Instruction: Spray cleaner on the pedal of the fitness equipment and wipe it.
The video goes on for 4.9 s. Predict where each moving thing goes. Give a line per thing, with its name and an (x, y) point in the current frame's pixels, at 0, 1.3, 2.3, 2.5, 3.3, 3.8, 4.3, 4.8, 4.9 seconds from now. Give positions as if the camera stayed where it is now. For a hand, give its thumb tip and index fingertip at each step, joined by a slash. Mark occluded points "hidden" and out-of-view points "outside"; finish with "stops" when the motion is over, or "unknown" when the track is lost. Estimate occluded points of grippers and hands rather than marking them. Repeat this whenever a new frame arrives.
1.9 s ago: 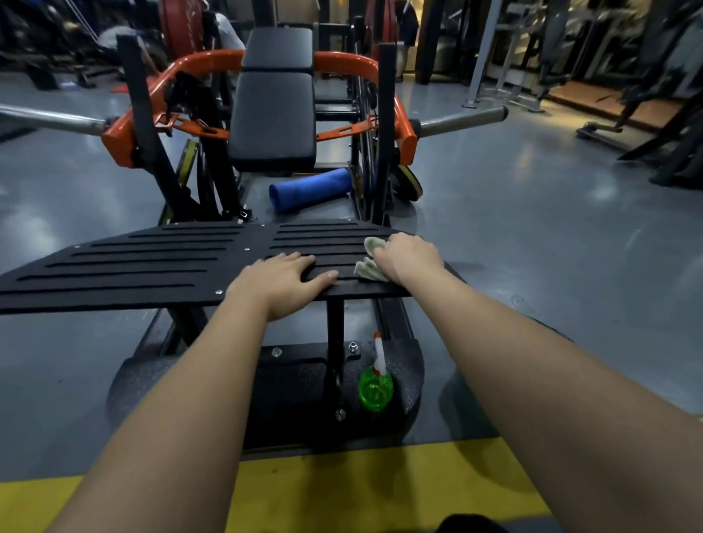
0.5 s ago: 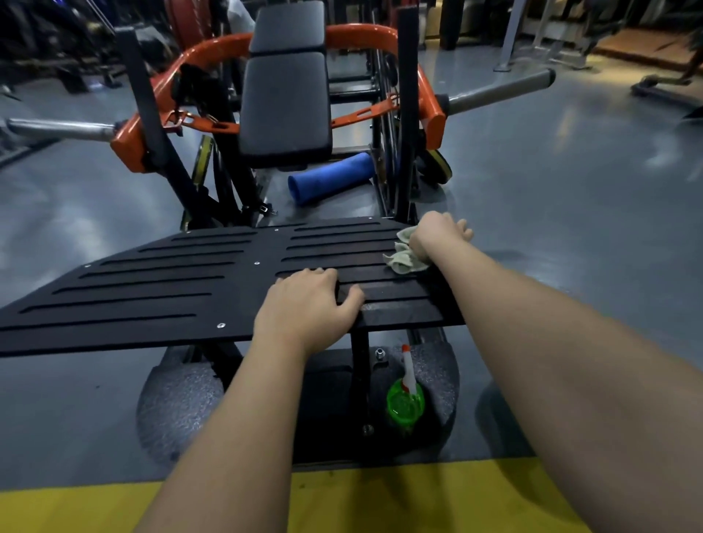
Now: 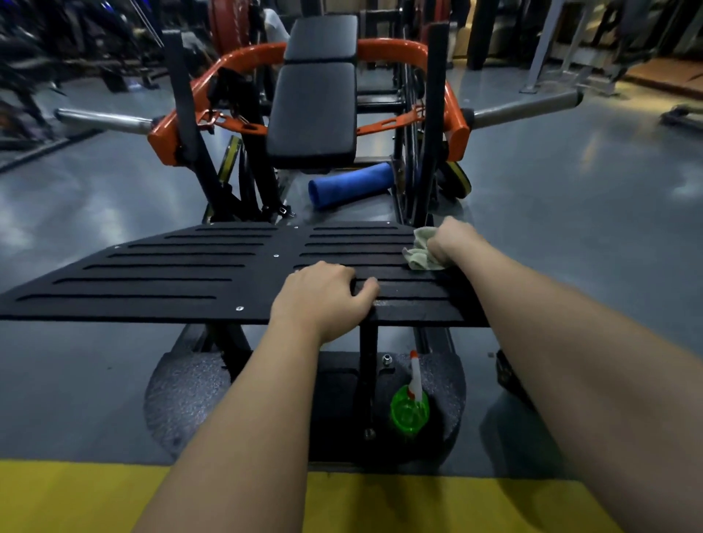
pale green cleaning cloth: (423, 251) (448, 277) (424, 244) (423, 244) (458, 289) (450, 286) (424, 268) (404, 238) (402, 236)
left hand: (372, 275)/(350, 287) (373, 282)/(351, 286) (366, 283)/(358, 269) (371, 285)/(358, 276) (374, 286)/(348, 288) (381, 291)/(349, 270) (366, 282)/(353, 272) (361, 277)/(355, 261) (360, 276)/(356, 259)
right hand: (439, 247)/(453, 228) (472, 264)/(501, 260) (438, 227)/(464, 220) (434, 230)/(462, 222) (472, 281)/(509, 281) (430, 291)/(453, 277) (433, 263)/(441, 251) (409, 229)/(420, 226) (408, 227)/(421, 222)

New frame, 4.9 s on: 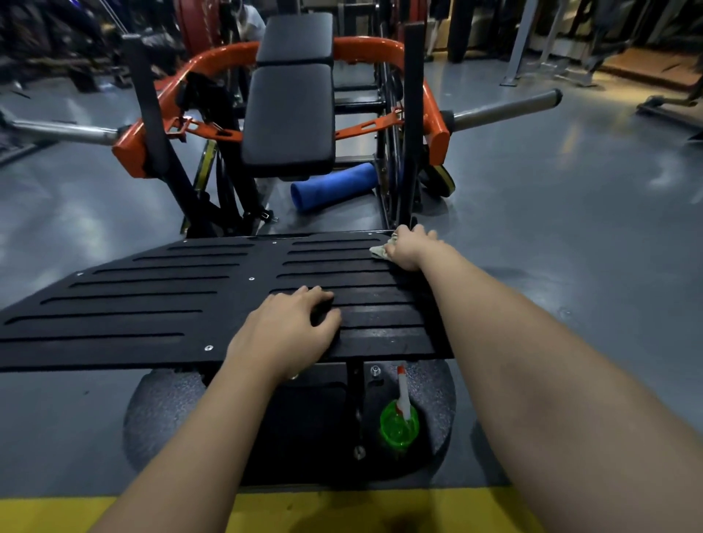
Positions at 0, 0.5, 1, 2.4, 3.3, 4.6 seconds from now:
pale green cleaning cloth: (383, 251) (394, 258) (418, 299) (389, 255) (375, 238) (388, 304)
left hand: (337, 305)/(333, 284) (331, 307)/(331, 289) (329, 312)/(331, 292) (333, 305)/(332, 281) (336, 309)/(336, 282) (340, 310)/(326, 303)
right hand: (389, 242)/(403, 235) (399, 261)/(415, 248) (418, 300)/(445, 293) (394, 251)/(414, 237) (381, 235)/(391, 234) (383, 317)/(383, 289)

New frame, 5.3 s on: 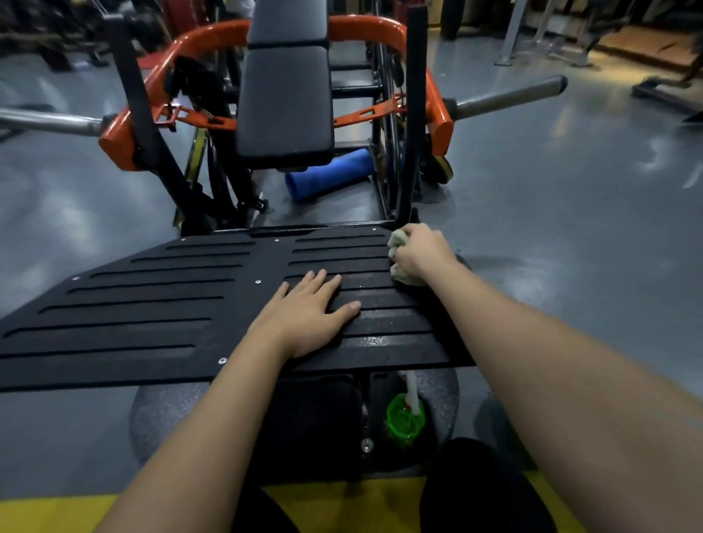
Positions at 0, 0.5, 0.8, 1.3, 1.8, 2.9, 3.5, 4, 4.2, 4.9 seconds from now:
pale green cleaning cloth: (399, 253) (390, 247) (399, 262) (409, 286) (403, 294) (374, 219) (363, 209) (383, 230) (395, 247) (408, 315)
right hand: (401, 250)/(394, 250) (381, 234)/(391, 233) (390, 239)/(399, 246) (387, 307)/(406, 288) (385, 311)/(415, 304) (370, 228)/(378, 228) (364, 217)/(369, 218) (381, 231)/(391, 237) (392, 248)/(400, 251) (402, 316)/(416, 325)

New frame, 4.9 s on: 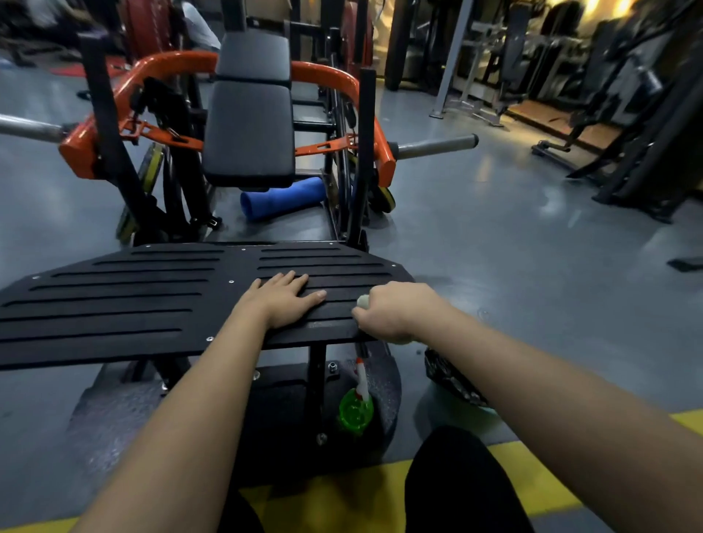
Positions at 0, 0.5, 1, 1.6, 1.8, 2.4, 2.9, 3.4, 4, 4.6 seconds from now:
pale green cleaning cloth: (364, 301) (343, 286) (335, 263) (323, 259) (317, 250) (321, 257) (345, 296) (351, 303) (327, 283) (311, 260)
left hand: (324, 291)/(305, 273) (322, 291)/(306, 273) (321, 290)/(308, 274) (328, 291)/(311, 271) (327, 291)/(311, 271) (326, 292)/(310, 272) (329, 292)/(308, 273) (325, 291)/(307, 273) (308, 284)/(306, 270) (306, 283)/(306, 269)
right hand: (359, 300)/(369, 310) (336, 288)/(347, 291) (333, 260)/(347, 259) (328, 252)/(340, 243) (326, 243)/(335, 233) (329, 236)/(332, 242) (348, 285)/(361, 293) (353, 302)/(373, 294) (340, 258)/(348, 250) (320, 235)/(329, 230)

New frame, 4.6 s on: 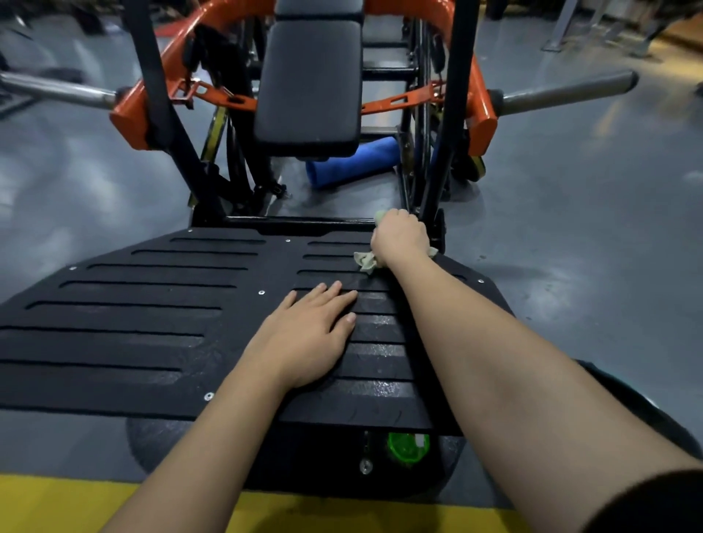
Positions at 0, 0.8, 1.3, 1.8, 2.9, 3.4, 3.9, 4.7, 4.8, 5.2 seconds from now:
pale green cleaning cloth: (368, 258) (376, 261) (415, 331) (412, 343) (368, 245) (370, 254) (396, 306) (390, 369) (382, 360) (376, 320)
left hand: (351, 310)/(355, 284) (352, 311)/(355, 287) (351, 315)/(353, 289) (350, 314)/(354, 289) (354, 309)/(357, 284) (353, 309)/(356, 286) (353, 311)/(354, 290) (346, 314)/(351, 289) (343, 314)/(349, 283) (337, 302)/(320, 270)
right hand: (382, 228)/(394, 220) (388, 251)/(401, 258) (424, 334)/(443, 339) (429, 337)/(449, 346) (389, 230)/(386, 226) (384, 237)/(390, 237) (400, 305)/(420, 310) (399, 365)/(427, 375) (412, 352)/(420, 355) (399, 293)/(402, 289)

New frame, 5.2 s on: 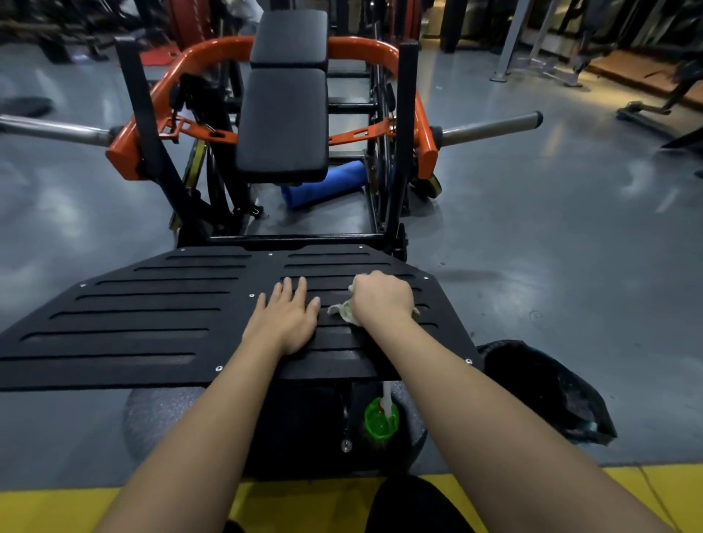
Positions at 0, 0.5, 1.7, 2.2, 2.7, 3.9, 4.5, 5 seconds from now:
pale green cleaning cloth: (345, 311) (333, 274) (333, 268) (340, 311) (333, 323) (316, 270) (312, 253) (315, 263)
left hand: (314, 298)/(299, 275) (317, 300)/(306, 279) (317, 299)/(305, 280) (309, 300)/(305, 276) (279, 306)/(268, 286) (280, 304)/(270, 282) stops
right hand: (361, 289)/(364, 286) (347, 253)/(347, 253) (341, 258)/(351, 259) (347, 312)/(351, 316) (332, 326)/(343, 312) (328, 261)/(327, 263) (325, 256)/(323, 244) (322, 260)/(325, 252)

